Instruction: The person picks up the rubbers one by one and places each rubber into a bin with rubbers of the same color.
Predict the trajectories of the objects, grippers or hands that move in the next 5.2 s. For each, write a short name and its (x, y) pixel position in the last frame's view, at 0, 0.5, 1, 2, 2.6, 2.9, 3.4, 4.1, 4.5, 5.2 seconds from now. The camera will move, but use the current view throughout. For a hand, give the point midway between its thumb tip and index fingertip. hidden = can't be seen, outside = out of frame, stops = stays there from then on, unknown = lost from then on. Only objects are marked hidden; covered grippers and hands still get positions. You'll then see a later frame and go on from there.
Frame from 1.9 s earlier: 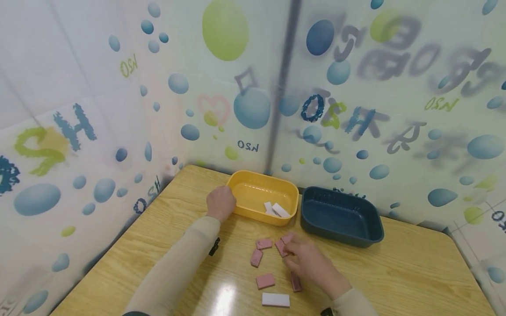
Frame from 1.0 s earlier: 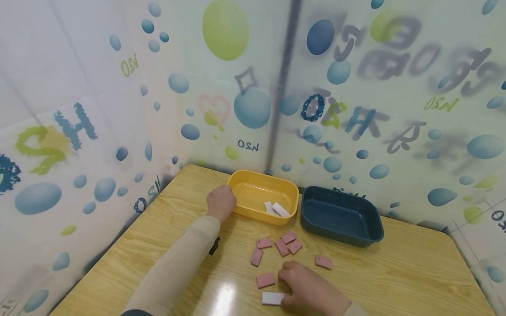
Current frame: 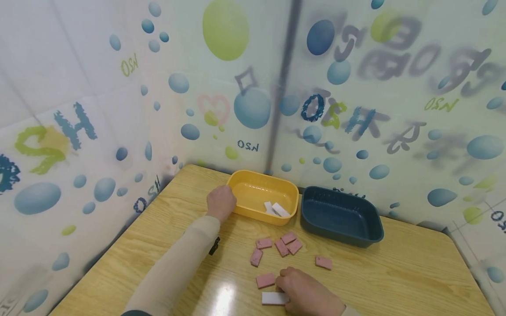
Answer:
white rectangular eraser: (275, 298) (275, 294) (277, 273) (283, 227) (285, 214) (285, 211) (285, 207) stops
right hand: (281, 302) (283, 297) (283, 278) (288, 233) (288, 221) (287, 218) (287, 214) (286, 209) (289, 211) (305, 215)

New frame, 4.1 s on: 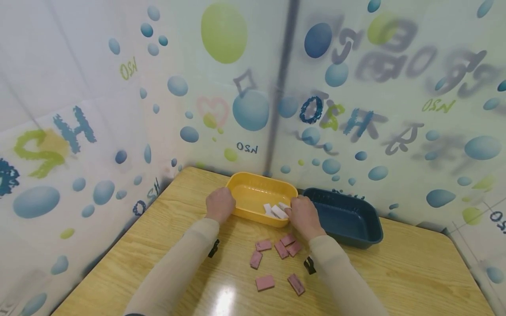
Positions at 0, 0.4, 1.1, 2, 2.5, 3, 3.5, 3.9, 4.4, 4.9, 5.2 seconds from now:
left hand: (223, 201) (223, 201) (224, 202) (224, 202) (222, 203) (225, 192) (248, 216) (255, 239) (258, 246) stops
right hand: (285, 210) (288, 212) (304, 217) (360, 227) (378, 232) (379, 236) (378, 238) (378, 239) (379, 242) (381, 237) (380, 238)

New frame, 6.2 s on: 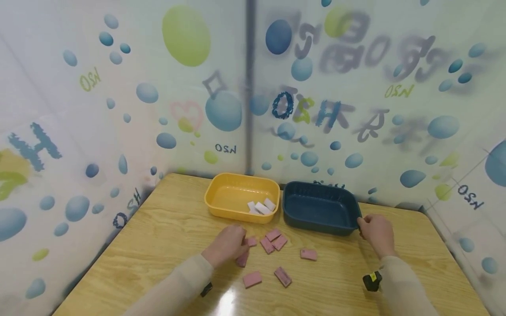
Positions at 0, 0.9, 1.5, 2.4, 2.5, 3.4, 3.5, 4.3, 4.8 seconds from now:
pink rectangular eraser: (251, 241) (259, 233) (276, 222) (295, 214) stops
left hand: (241, 248) (252, 239) (268, 228) (286, 219) (288, 217) (286, 214) (285, 214) (275, 230) (267, 237)

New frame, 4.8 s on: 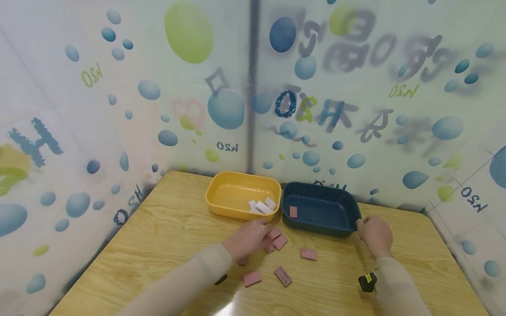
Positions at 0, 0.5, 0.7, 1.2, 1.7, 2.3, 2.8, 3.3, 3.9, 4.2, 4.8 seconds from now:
pink rectangular eraser: (269, 246) (268, 245) (268, 246) (267, 247) (267, 248) (270, 238) (285, 230) (296, 222) (299, 218) (300, 217) (295, 219)
left hand: (268, 237) (263, 245) (262, 245) (260, 245) (259, 247) (262, 241) (276, 232) (284, 224) (288, 221) stops

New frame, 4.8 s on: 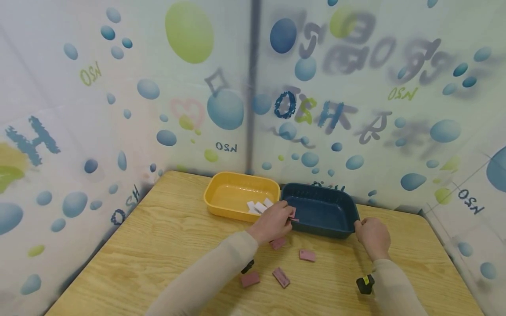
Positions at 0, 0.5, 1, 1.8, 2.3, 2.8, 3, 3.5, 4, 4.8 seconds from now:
pink rectangular eraser: hidden hidden hidden (276, 235) (276, 235) (276, 235) (276, 235) (276, 235) (279, 231) (289, 216)
left hand: (286, 220) (284, 221) (278, 226) (271, 240) (267, 240) (266, 242) (266, 241) (270, 239) (273, 232) (280, 221)

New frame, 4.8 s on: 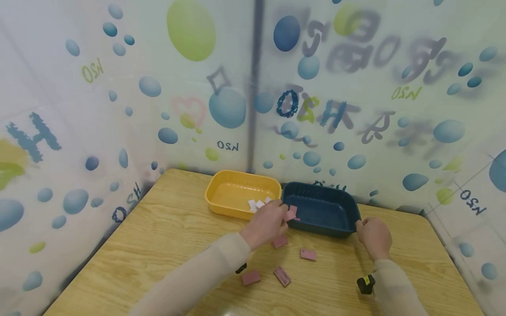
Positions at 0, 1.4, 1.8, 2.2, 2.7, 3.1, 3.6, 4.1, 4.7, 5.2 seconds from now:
pink rectangular eraser: (290, 215) (300, 212) (303, 211) (303, 210) (302, 212) (300, 213) stops
left hand: (281, 220) (294, 215) (296, 213) (297, 212) (296, 211) (296, 213) (289, 216) (278, 230) (277, 239) (272, 242)

